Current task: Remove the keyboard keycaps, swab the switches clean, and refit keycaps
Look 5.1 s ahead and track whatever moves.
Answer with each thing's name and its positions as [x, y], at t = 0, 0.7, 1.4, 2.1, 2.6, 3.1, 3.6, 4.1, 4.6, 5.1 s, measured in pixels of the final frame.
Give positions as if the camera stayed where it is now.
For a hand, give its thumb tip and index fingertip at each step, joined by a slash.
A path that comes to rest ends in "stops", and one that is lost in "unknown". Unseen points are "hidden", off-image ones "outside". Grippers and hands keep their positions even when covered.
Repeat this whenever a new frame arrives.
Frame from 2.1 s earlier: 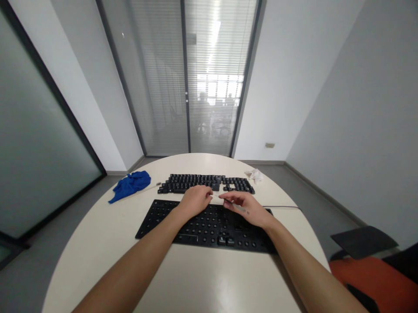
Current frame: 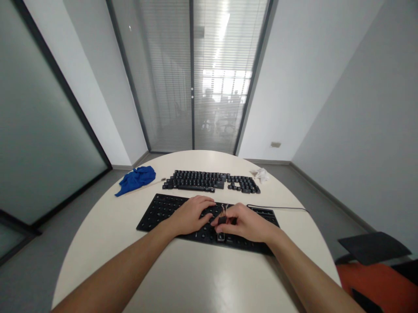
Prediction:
wire keycap puller: hidden [222, 226] [225, 220] [232, 205] [226, 206] [225, 202] [225, 202] [225, 202] [226, 200] [228, 198]
black keycap: [221, 237] [221, 237] [221, 240] [221, 217] [216, 214] [216, 214] [216, 215] [215, 216] [215, 213] [214, 210]
left hand: [211, 215]/[217, 207] [211, 215]/[217, 206] [211, 216]/[217, 207] [213, 216]/[218, 208] [214, 218]/[217, 213] [216, 216]/[219, 214] [214, 218]/[218, 215] [216, 223]/[217, 218] [213, 220]/[215, 212] [212, 212]/[217, 206]

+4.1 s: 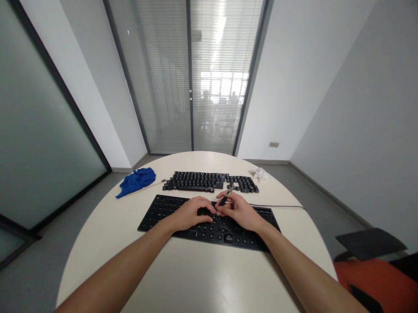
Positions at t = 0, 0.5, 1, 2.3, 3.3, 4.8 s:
wire keycap puller: [223, 201] [224, 198] [227, 196] [237, 193] [241, 191] [240, 195]
black keycap: [214, 214] [214, 211] [213, 209] [213, 207] [223, 188] [221, 190]
left hand: [215, 221]/[216, 216] [213, 219]/[214, 211] [211, 210]/[216, 205] [215, 211]/[215, 208] [223, 191]/[221, 190] [221, 200]/[225, 197]
right hand: [217, 208]/[218, 199] [216, 205]/[221, 200] [218, 201]/[221, 200] [231, 200]/[232, 191] [234, 191]/[235, 190] [234, 196]/[233, 198]

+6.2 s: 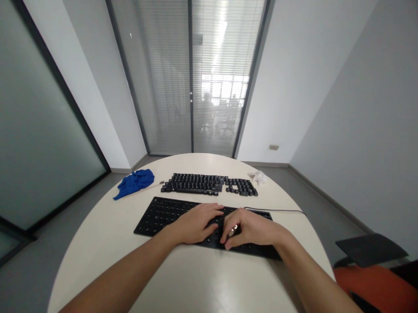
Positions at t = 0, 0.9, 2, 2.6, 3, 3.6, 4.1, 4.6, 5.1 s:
wire keycap puller: [233, 229] [237, 212] [228, 203] [226, 203] [231, 198] [238, 200] [244, 194] stops
black keycap: [225, 243] [229, 230] [218, 217] [218, 222] [218, 217] [215, 218] [220, 199] [224, 193] [223, 194]
left hand: [217, 226]/[226, 217] [217, 228]/[227, 215] [214, 217]/[221, 216] [218, 229]/[217, 221] [218, 224]/[220, 213] [219, 224]/[219, 219] [221, 202]/[222, 199] [226, 195]/[226, 193] [224, 196]/[224, 193]
right hand: [224, 248]/[221, 244] [230, 223]/[229, 220] [221, 210]/[221, 202] [220, 211]/[221, 203] [224, 204]/[228, 199] [231, 206]/[233, 202] [238, 197]/[239, 196] stops

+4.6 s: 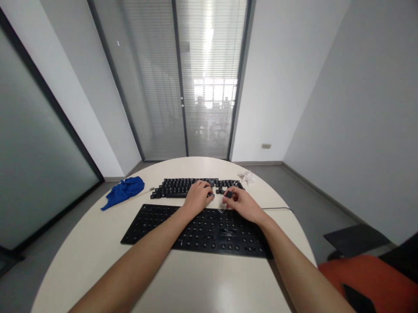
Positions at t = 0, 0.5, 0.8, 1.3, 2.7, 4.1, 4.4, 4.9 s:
wire keycap puller: [228, 195] [228, 196] [228, 196] [226, 194] [194, 214] [249, 190] stops
left hand: [213, 197]/[213, 194] [211, 198]/[211, 195] [211, 197]/[211, 193] [201, 227]/[205, 212] [189, 211]/[191, 216] [143, 188]/[142, 183] [129, 194]/[129, 193] [132, 196]/[133, 197]
right hand: [222, 198]/[224, 197] [223, 199]/[224, 197] [223, 199]/[224, 198] [220, 194]/[222, 198] [195, 221]/[200, 217] [249, 191]/[251, 189] [254, 190]/[255, 190] [254, 192]/[255, 193]

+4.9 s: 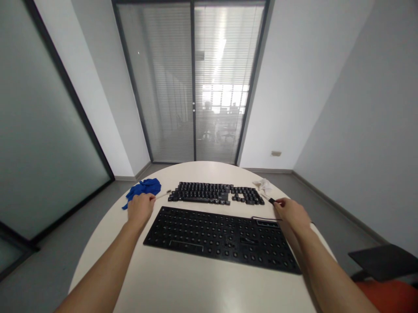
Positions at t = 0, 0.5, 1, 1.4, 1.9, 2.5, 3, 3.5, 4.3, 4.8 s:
black keyboard base: [218, 237] [218, 237] [218, 237] [218, 237] [218, 237] [222, 239] [252, 245] [253, 241] stops
small white cleaning brush: [159, 197] [159, 197] [158, 190] [199, 199] [216, 216] [234, 235] [233, 213] [225, 219] [207, 215] [203, 214]
left hand: [154, 199]/[154, 199] [154, 199]/[155, 200] [156, 191]/[156, 192] [196, 201]/[198, 202] [210, 219]/[211, 220] [183, 224]/[183, 213] [186, 242]/[194, 211] [178, 241]/[186, 210] [181, 216]/[187, 210] [179, 214]/[185, 212]
right hand: [276, 203]/[276, 203] [277, 199]/[279, 200] [276, 201]/[278, 201] [243, 200]/[241, 200] [219, 210]/[216, 218] [224, 218]/[223, 226] [228, 206]/[224, 210] [220, 222]/[213, 209] [209, 218]/[200, 214] [208, 219]/[198, 215]

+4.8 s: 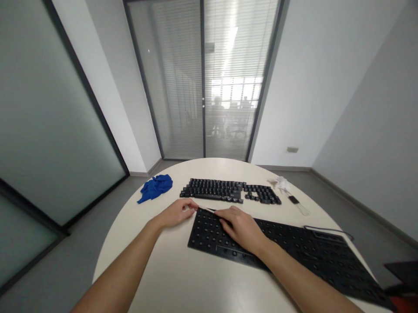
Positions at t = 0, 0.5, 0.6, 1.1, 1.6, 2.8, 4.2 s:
small white cleaning brush: [218, 214] [219, 215] [219, 215] [222, 219] [224, 217] [220, 228] [230, 212]
left hand: [192, 212]/[199, 210] [195, 213]/[199, 210] [196, 211]/[199, 210] [201, 207]/[201, 208] [202, 205]/[203, 206] [202, 204]/[203, 205] [204, 207]/[207, 207]
right hand: [223, 220]/[213, 215] [223, 219]/[214, 215] [223, 219]/[214, 215] [227, 221]/[217, 219] [228, 220]/[219, 218] [228, 229]/[219, 230] [237, 215]/[230, 214]

